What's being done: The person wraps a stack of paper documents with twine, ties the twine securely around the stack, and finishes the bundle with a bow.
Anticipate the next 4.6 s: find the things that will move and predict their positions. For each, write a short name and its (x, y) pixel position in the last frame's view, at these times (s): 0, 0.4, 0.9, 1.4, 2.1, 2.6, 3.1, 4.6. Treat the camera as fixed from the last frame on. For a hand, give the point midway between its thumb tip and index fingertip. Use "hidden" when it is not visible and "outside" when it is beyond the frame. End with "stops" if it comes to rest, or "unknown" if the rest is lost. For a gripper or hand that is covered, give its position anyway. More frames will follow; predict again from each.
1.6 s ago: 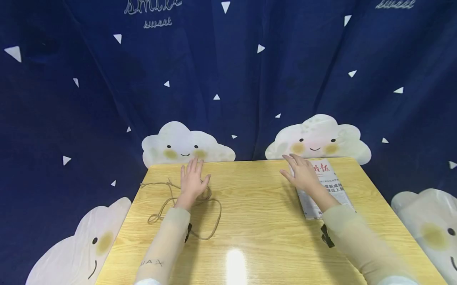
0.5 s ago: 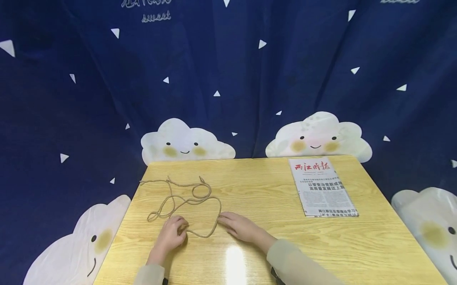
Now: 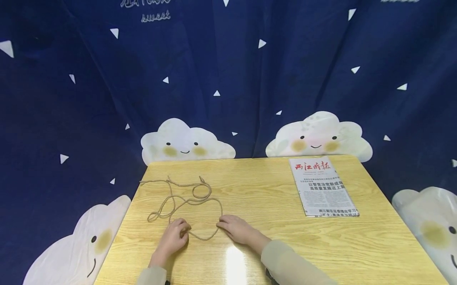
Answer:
brown twine: (189, 203) (191, 204) (198, 205) (210, 211) (225, 211) (230, 214) (232, 213) (240, 215)
left hand: (192, 231) (191, 231) (192, 229) (189, 225) (180, 218) (191, 215) (205, 215) (200, 204)
right hand: (222, 226) (232, 228) (246, 217) (269, 206) (297, 202) (272, 198) (244, 211) (290, 186)

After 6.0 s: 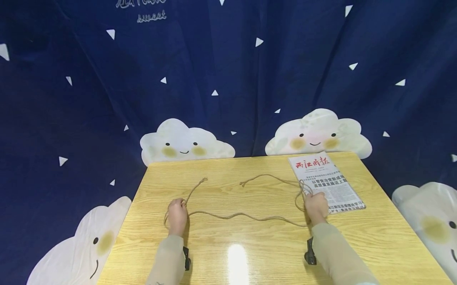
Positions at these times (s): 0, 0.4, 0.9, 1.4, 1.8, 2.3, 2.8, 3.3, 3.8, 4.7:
brown twine: (241, 214) (241, 214) (242, 215) (240, 213) (240, 210) (240, 214) (241, 214) (242, 215) (244, 216) (244, 203)
left hand: (187, 202) (224, 208) (223, 216) (206, 211) (202, 209) (203, 208) (202, 208) (202, 208) (213, 210) (209, 206)
right hand: (316, 197) (299, 187) (287, 219) (293, 217) (296, 216) (296, 191) (301, 199) (309, 200) (285, 215) (287, 200)

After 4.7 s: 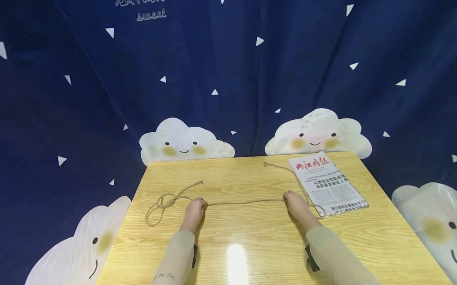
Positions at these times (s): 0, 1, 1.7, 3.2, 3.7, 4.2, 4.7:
stack of folded newspapers: (326, 184) (326, 184) (326, 183) (329, 187) (341, 189) (341, 184) (318, 180)
left hand: (209, 206) (216, 203) (277, 216) (312, 213) (324, 219) (325, 205) (302, 198)
right hand: (287, 200) (297, 194) (362, 202) (366, 212) unknown

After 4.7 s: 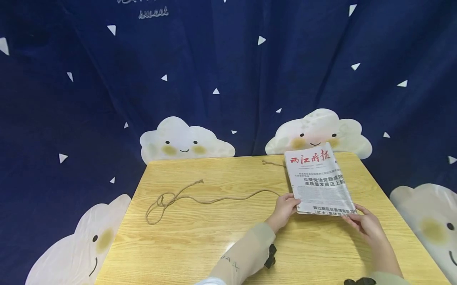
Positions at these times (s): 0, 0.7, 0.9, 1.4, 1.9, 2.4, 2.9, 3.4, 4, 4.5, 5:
brown twine: (243, 199) (243, 199) (243, 199) (243, 199) (243, 199) (243, 199) (243, 199) (243, 199) (221, 200) (221, 198) (219, 202)
stack of folded newspapers: (318, 180) (282, 185) (271, 189) (252, 194) (246, 196) (245, 195) (246, 196) (249, 197) (248, 197) (248, 197) (246, 201)
left hand: (302, 198) (264, 202) (253, 205) (235, 213) (228, 213) (227, 213) (229, 213) (231, 215) (224, 211) (217, 200) (208, 196)
right hand: (351, 207) (311, 210) (299, 213) (280, 220) (272, 221) (270, 221) (272, 221) (275, 221) (273, 208) (270, 204) (269, 210)

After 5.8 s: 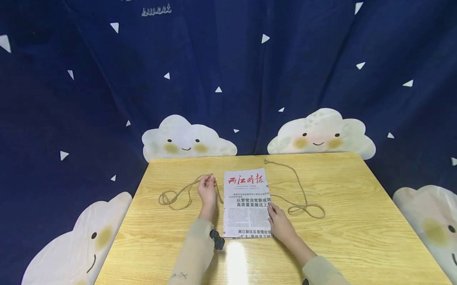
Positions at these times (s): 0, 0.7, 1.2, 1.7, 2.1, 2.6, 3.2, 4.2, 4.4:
brown twine: (221, 201) (233, 188) (229, 181) (227, 189) (236, 193) (236, 194) (237, 193) (247, 197) (249, 196)
left hand: (216, 176) (252, 195) (236, 190) (225, 196) (231, 201) (230, 206) stops
right hand: (271, 211) (270, 211) (271, 211) (271, 211) (271, 211) (270, 211) (255, 196) (257, 194) (261, 193)

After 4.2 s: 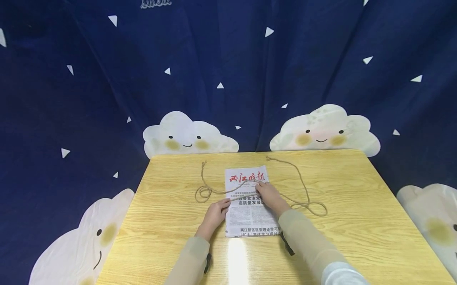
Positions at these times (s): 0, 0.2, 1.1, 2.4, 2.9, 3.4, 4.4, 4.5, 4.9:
brown twine: (248, 195) (251, 194) (283, 192) (302, 189) (306, 189) (307, 189) (281, 186) (279, 186) (275, 188)
right hand: (259, 192) (263, 191) (309, 192) (344, 193) (356, 205) (361, 180) (282, 174) (280, 177) (277, 183)

